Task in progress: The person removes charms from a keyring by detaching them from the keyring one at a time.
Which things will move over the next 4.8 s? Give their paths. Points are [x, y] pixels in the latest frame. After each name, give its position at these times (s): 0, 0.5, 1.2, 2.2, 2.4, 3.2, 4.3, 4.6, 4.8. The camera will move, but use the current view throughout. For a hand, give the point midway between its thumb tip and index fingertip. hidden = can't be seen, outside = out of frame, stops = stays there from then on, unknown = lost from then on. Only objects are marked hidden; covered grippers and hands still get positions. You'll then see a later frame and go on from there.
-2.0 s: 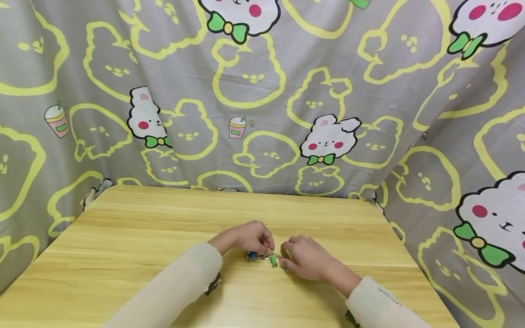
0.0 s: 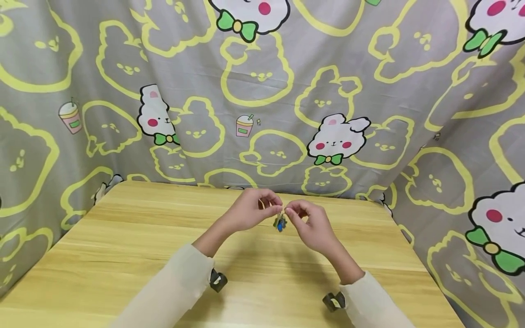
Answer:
keyring with blue and green charms: [281, 220] [282, 207] [277, 211] [273, 211] [274, 210] [273, 215] [275, 217] stops
left hand: [281, 210] [279, 200] [275, 201] [274, 201] [274, 199] [276, 200] [277, 202] [278, 206] [281, 209]
right hand: [285, 212] [289, 199] [283, 204] [280, 207] [283, 204] stops

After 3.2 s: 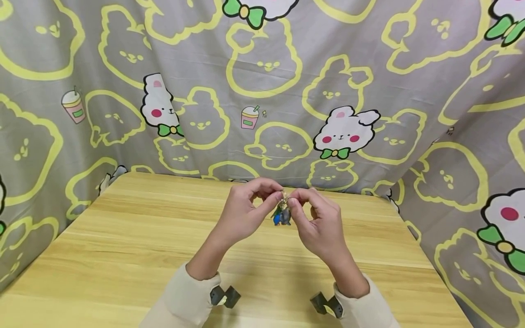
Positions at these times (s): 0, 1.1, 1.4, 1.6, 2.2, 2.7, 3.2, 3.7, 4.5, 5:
left hand: [283, 195] [284, 198] [285, 201] [288, 205] [287, 205] [287, 204] [289, 205] [291, 206] stops

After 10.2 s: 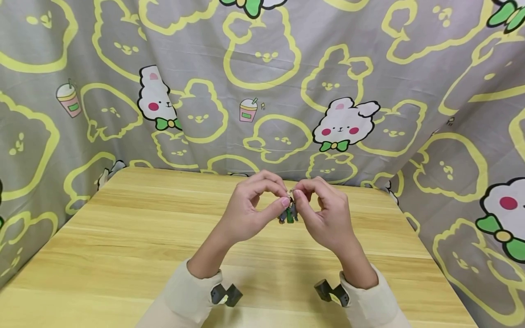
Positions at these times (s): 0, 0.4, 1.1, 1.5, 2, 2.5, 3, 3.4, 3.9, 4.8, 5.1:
small gray charm: [294, 212] [294, 211] [294, 211] [292, 211] [291, 210] [295, 207] [303, 201] [314, 206] [319, 223] [322, 227] [321, 227]
right hand: [296, 193] [296, 193] [295, 193] [293, 194] [291, 193] [295, 191] [304, 188] [314, 195] [319, 213] stops

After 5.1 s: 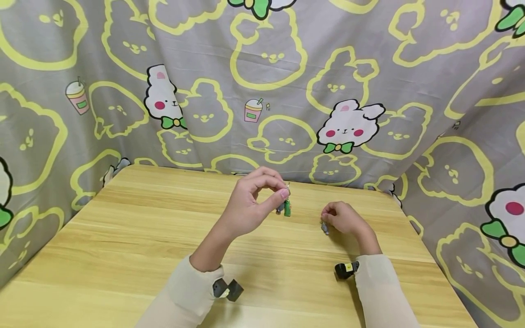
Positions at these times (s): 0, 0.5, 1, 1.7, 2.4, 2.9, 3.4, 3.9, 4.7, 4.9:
keyring with blue and green charms: [285, 205] [285, 204] [289, 208] [294, 213] [291, 217] [293, 224] [286, 216] [285, 210] [279, 200] [280, 200]
left hand: [288, 196] [287, 196] [293, 198] [296, 203] [292, 196] [294, 203] [291, 195] [287, 191] [282, 184] [281, 183]
right hand: [324, 217] [315, 197] [308, 188] [299, 197] [297, 205] [295, 209] [293, 207] [298, 203] [289, 202] [283, 201]

